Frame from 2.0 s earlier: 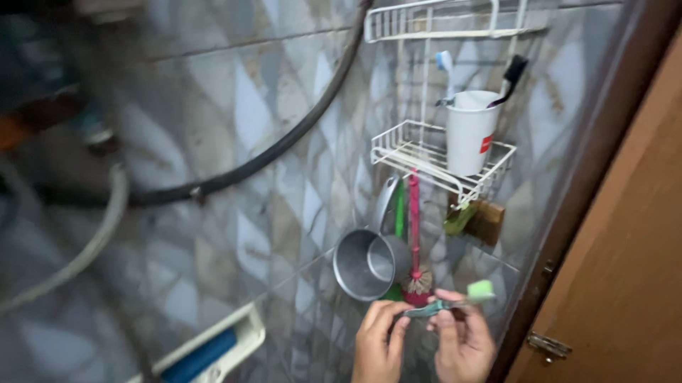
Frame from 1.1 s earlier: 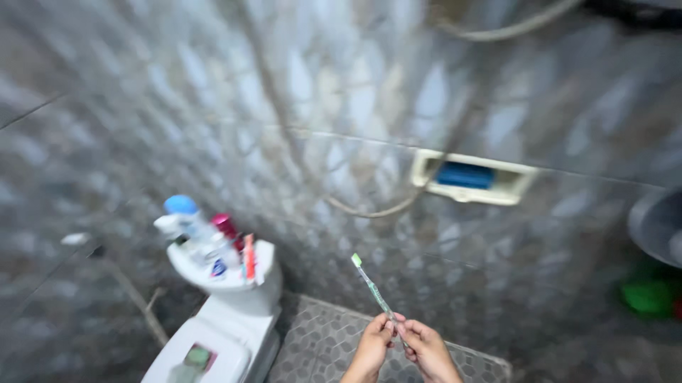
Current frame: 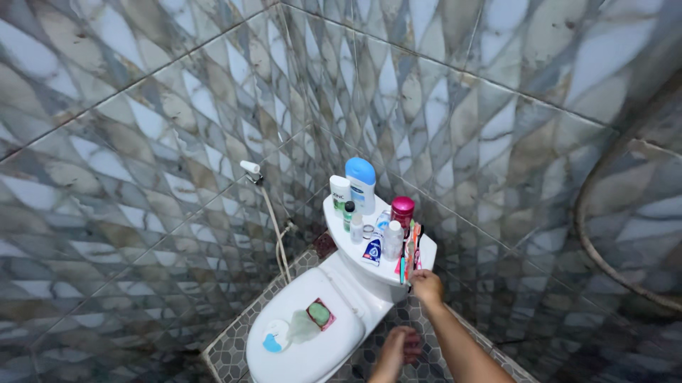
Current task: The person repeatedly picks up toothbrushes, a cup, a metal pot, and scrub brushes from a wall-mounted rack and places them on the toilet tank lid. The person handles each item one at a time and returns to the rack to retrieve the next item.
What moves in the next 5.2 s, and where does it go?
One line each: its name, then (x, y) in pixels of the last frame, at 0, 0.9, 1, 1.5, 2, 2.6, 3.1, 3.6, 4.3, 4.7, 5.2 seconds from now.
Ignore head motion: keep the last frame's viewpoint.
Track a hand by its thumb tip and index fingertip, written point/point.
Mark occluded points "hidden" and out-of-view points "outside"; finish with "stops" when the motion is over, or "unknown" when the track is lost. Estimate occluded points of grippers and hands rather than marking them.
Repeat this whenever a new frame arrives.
left hand: (404, 323)/(415, 324) (394, 332)/(405, 333) (395, 332)/(406, 333) (457, 334)/(463, 330) outside outside unknown
right hand: (407, 271)/(409, 270) (417, 260)/(421, 249) (418, 261)/(421, 250) (475, 321)/(474, 310) outside outside unknown

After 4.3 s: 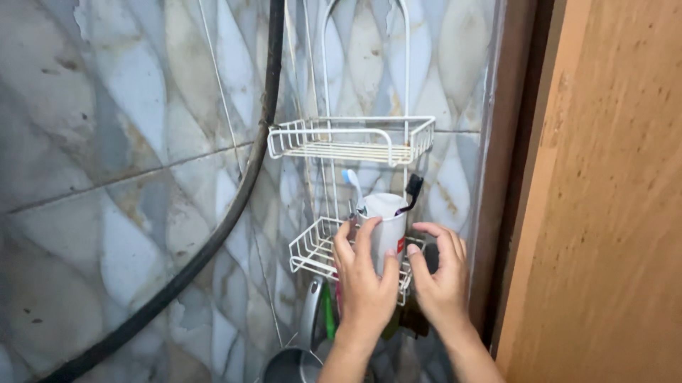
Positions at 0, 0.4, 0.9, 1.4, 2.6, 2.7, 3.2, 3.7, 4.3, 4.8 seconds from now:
black and purple toothbrush: (410, 200) (410, 200) (413, 216) (432, 235) outside outside outside hidden hidden hidden
left hand: (390, 253)/(374, 219) (393, 257)/(374, 222) (390, 259)/(375, 227) (385, 249)/(361, 212) outside outside outside unknown
right hand: (413, 248)/(418, 227) (402, 233)/(416, 210) (408, 225)/(408, 216) (437, 259)/(442, 247) outside outside outside unknown

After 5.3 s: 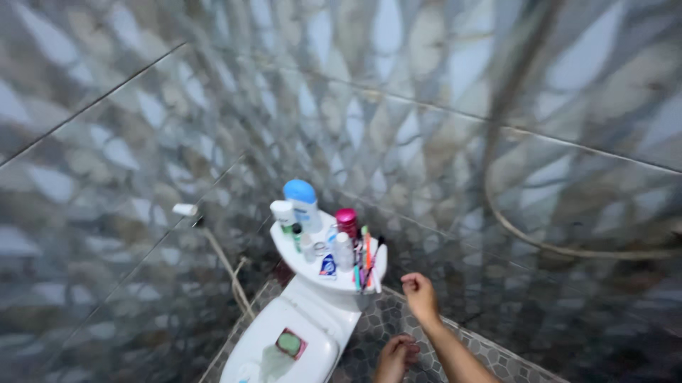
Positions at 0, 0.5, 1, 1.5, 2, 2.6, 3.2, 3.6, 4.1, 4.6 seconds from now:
left hand: (408, 337)/(416, 332) (526, 366)/(536, 367) outside outside unknown
right hand: (405, 281)/(403, 277) outside/(568, 374) outside outside unknown

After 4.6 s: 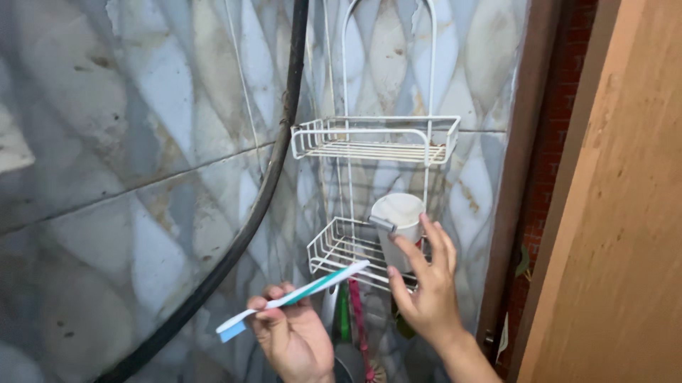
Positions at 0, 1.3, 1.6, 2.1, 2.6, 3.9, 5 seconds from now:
white and teal toothbrush: (296, 296) outside outside outside hidden hidden hidden
left hand: (263, 315)/(265, 305) (337, 344)/(345, 330) outside outside unknown
right hand: (393, 268)/(398, 238) (391, 374)/(399, 336) outside outside unknown

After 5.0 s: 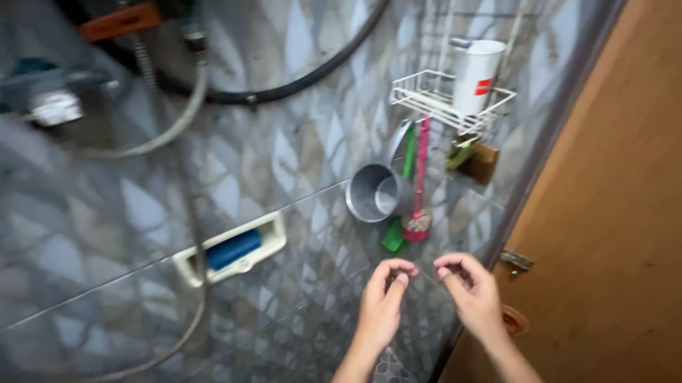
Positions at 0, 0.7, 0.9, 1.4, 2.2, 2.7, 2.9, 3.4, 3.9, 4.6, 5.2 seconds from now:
orange-handled razor: (460, 44) (460, 44) (460, 44) (465, 46) (420, 52) (408, 154) (390, 216) (312, 345) outside outside outside
left hand: (405, 275)/(410, 268) (451, 94)/(442, 76) (460, 76)/(449, 51) (474, 75)/(479, 62) (385, 82)/(382, 77) (392, 172)/(390, 170) (375, 222)/(372, 217) (304, 367)/(310, 358) outside outside outside
right hand: (441, 272)/(438, 264) (477, 126)/(482, 108) (470, 108)/(482, 82) (468, 113)/(470, 89) (466, 112)/(463, 92) (420, 193)/(421, 168) (399, 238)/(398, 220) (332, 371)/(326, 349) outside outside outside

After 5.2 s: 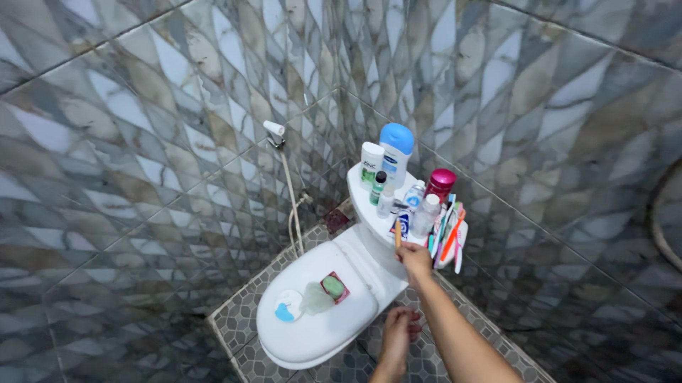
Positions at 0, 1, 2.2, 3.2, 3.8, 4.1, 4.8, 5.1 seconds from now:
orange-handled razor: (399, 227) (391, 214) stops
black and pink toothbrush: outside outside outside (425, 335) (444, 230) (430, 226) (435, 234) hidden
left hand: (405, 312)/(413, 309) (391, 337)/(398, 336) outside (415, 366)/(414, 364) (434, 295)/(434, 289) (428, 270)/(427, 267) (454, 286)/(454, 283) (509, 320)/(510, 326)
right hand: (397, 247)/(396, 244) (454, 333)/(449, 331) outside (422, 347)/(425, 335) (435, 248)/(437, 241) (425, 236)/(433, 229) (454, 250)/(454, 247) (529, 291)/(523, 288)

